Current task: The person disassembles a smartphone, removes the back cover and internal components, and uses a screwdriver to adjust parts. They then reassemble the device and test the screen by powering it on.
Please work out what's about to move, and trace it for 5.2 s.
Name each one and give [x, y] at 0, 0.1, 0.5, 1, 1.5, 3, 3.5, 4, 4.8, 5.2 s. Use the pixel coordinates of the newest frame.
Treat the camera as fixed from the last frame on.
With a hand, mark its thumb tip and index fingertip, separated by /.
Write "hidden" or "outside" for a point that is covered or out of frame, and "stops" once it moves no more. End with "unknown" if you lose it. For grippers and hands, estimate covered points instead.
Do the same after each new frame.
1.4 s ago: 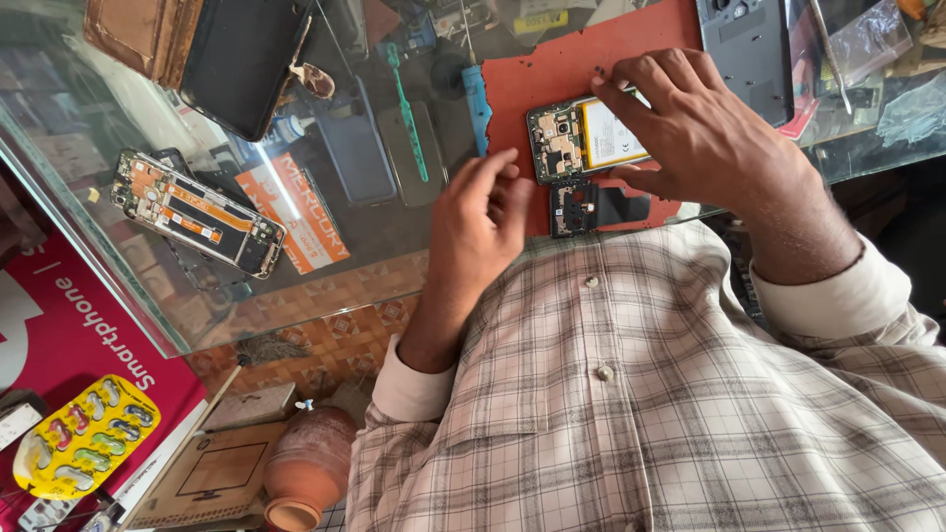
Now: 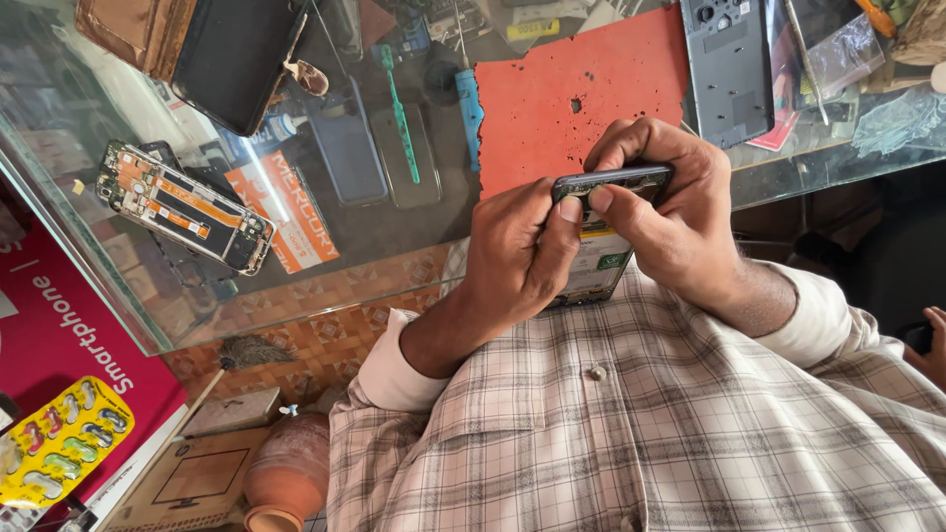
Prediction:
opened smartphone with exposed battery: [594, 239] [596, 241] [600, 238] [601, 239] [596, 242] [593, 237] [590, 236] [589, 235] [605, 230] [613, 249]
left hand: [576, 202]/[576, 208] [574, 203]/[577, 211] [582, 200]/[577, 211] [586, 202]/[585, 204] [583, 200]/[582, 204] [573, 197]/[568, 212] [576, 201]/[570, 210] [575, 194]/[575, 204] [593, 230]/[595, 196] [607, 261]/[611, 221]
right hand: [598, 193]/[607, 186] [596, 195]/[606, 187] [609, 195]/[610, 189] [609, 199]/[610, 190] [605, 205]/[604, 184] [634, 194]/[638, 186] [629, 192]/[638, 197] [637, 186]/[640, 189] [654, 191]/[647, 161] [659, 212]/[683, 199]

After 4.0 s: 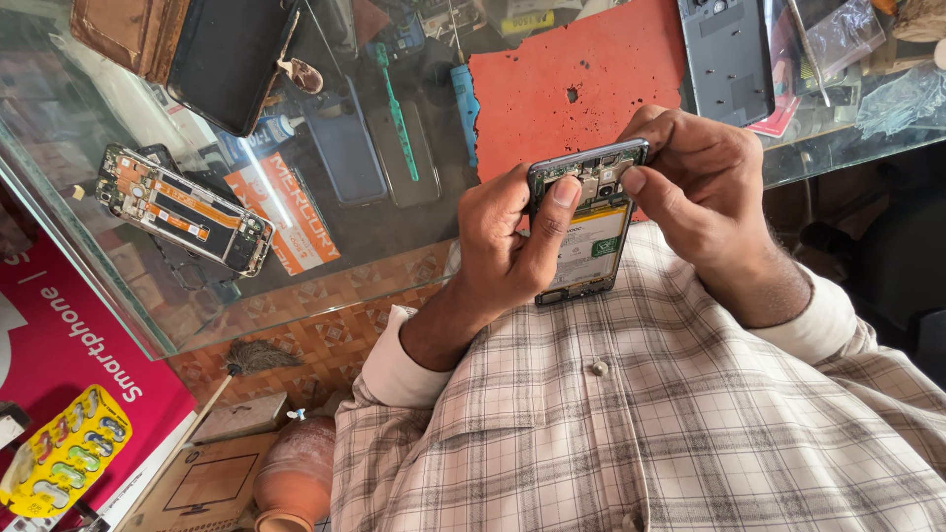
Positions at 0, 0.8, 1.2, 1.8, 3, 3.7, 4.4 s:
opened smartphone with exposed battery: [584, 225] [599, 219] [608, 238] [588, 230] [590, 226] [604, 223] [605, 219]
left hand: [567, 184]/[568, 194] [587, 220]/[589, 186] [602, 251]/[604, 210] [575, 231]/[581, 201] [579, 219]/[585, 188] [589, 229]/[593, 196] [594, 230]/[599, 199]
right hand: [631, 174]/[634, 177] [648, 178]/[639, 147] [653, 199]/[676, 184] [638, 208]/[659, 195] [632, 206]/[650, 193] [630, 214]/[638, 192] [613, 219]/[616, 205]

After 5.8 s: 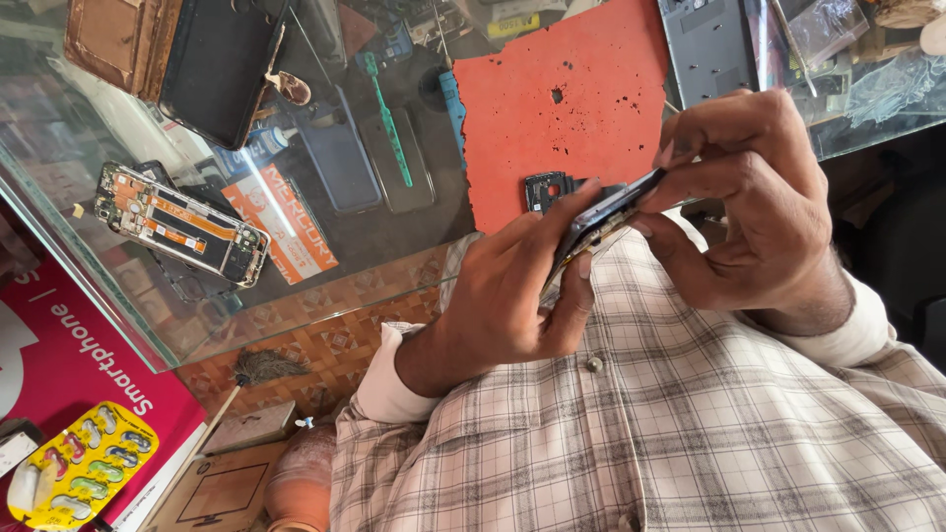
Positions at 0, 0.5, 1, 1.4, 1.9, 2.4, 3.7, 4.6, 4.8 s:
opened smartphone with exposed battery: [597, 231] [586, 223] [588, 208] [594, 209] [618, 233] [622, 267] [613, 260] [612, 272] [616, 271]
left hand: [583, 256]/[583, 192] [569, 241]/[542, 195] [570, 237]/[549, 200] [574, 239]/[559, 213] [571, 258]/[576, 259] [555, 275]/[545, 267] [562, 276]/[555, 272] [553, 297]/[549, 304] [557, 304]/[549, 306]
right hand: [634, 206]/[665, 187] [649, 180]/[645, 169] [628, 178]/[642, 162] [636, 192]/[656, 176] [645, 225]/[680, 212] [662, 249]/[707, 268] [644, 261]/[702, 275] [658, 289]/[713, 295] [657, 286]/[714, 294]

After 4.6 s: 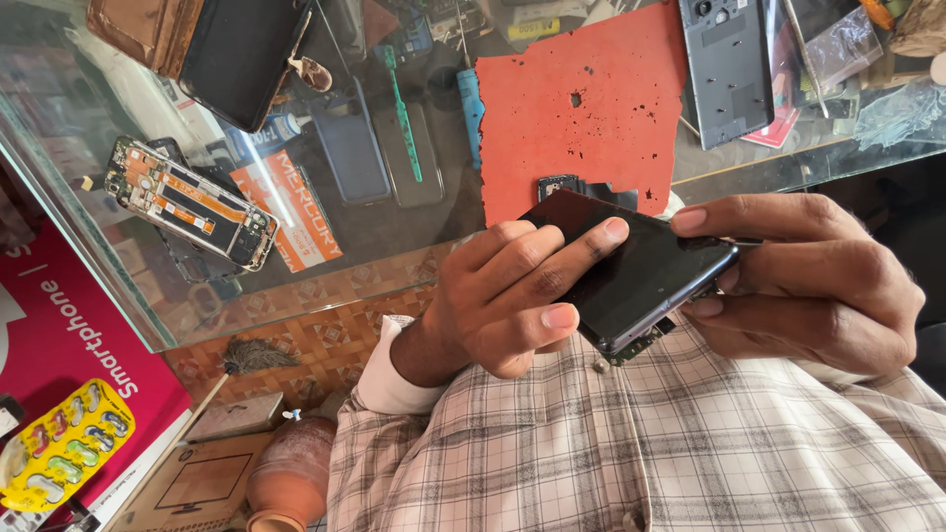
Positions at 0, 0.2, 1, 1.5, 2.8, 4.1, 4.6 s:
opened smartphone with exposed battery: [628, 267] [632, 266] [642, 262] [616, 239] [612, 244] [616, 242] [645, 275]
left hand: [569, 288]/[567, 292] [572, 294]/[567, 294] [581, 271]/[570, 255] [586, 234]/[581, 158] [581, 213]/[598, 211] [593, 232]/[596, 223] [604, 282]/[612, 246]
right hand: [670, 289]/[726, 297] [669, 285]/[726, 296] [665, 255]/[730, 269] [676, 177]/[689, 159] [668, 183]/[679, 166] [664, 219]/[680, 204] [683, 265]/[686, 229]

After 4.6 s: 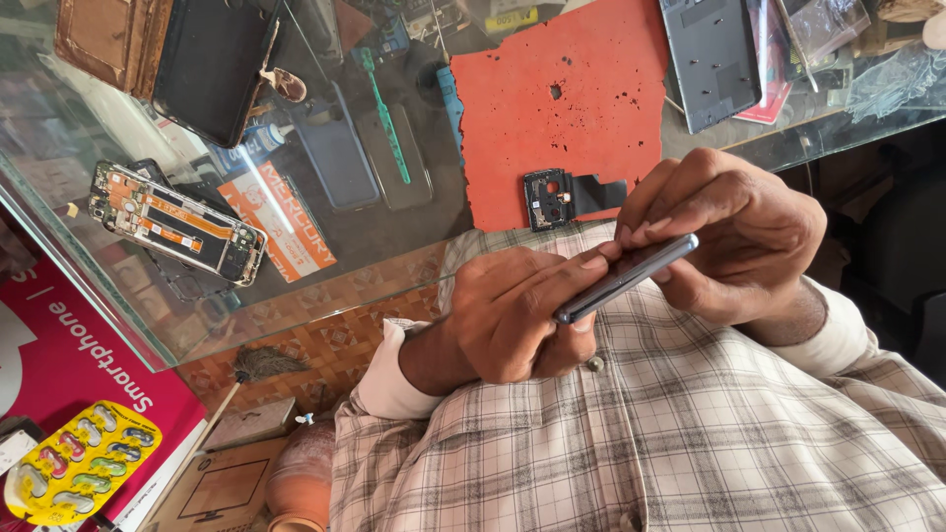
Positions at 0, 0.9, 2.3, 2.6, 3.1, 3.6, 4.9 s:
opened smartphone with exposed battery: [621, 278] [571, 190] [581, 181] [579, 180] [559, 164] [560, 214] [569, 204]
left hand: [581, 287]/[585, 252] [548, 156]/[555, 162] [547, 160]/[558, 146] [531, 160]/[548, 144] [464, 195]/[517, 104] [512, 189]/[501, 146] [547, 161]/[512, 138]
right hand: [659, 265]/[659, 229] [591, 163]/[613, 120] [606, 135]/[609, 122] [639, 137]/[604, 108] [579, 253]/[590, 127] [580, 258]/[578, 207] [595, 205]/[632, 200]

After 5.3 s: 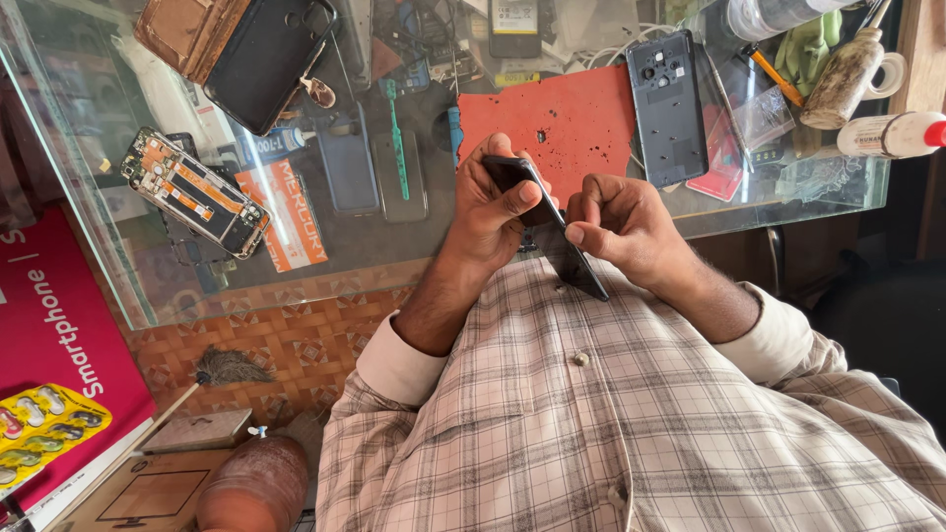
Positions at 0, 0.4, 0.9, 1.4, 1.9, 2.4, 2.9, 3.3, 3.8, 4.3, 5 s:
opened smartphone with exposed battery: [547, 228] [547, 227] [549, 225] [550, 225] [551, 226] [552, 224] [551, 223] [551, 220] [551, 220] [551, 202] [552, 141]
left hand: [534, 185]/[507, 163] [534, 185]/[508, 159] [537, 184]/[508, 161] [540, 187]/[509, 164] [541, 188]/[510, 166] [540, 184]/[510, 163] [541, 181]/[512, 164] [543, 179]/[510, 165] [543, 176]/[512, 164] [535, 156]/[509, 146] [424, 149]/[447, 109]
right hand: [568, 231]/[602, 234] [570, 232]/[603, 234] [572, 229]/[607, 232] [578, 228]/[607, 229] [580, 228]/[604, 225] [579, 225]/[607, 225] [578, 222]/[605, 224] [580, 220]/[606, 223] [581, 217]/[607, 221] [605, 193]/[588, 204] [594, 158]/[572, 137]

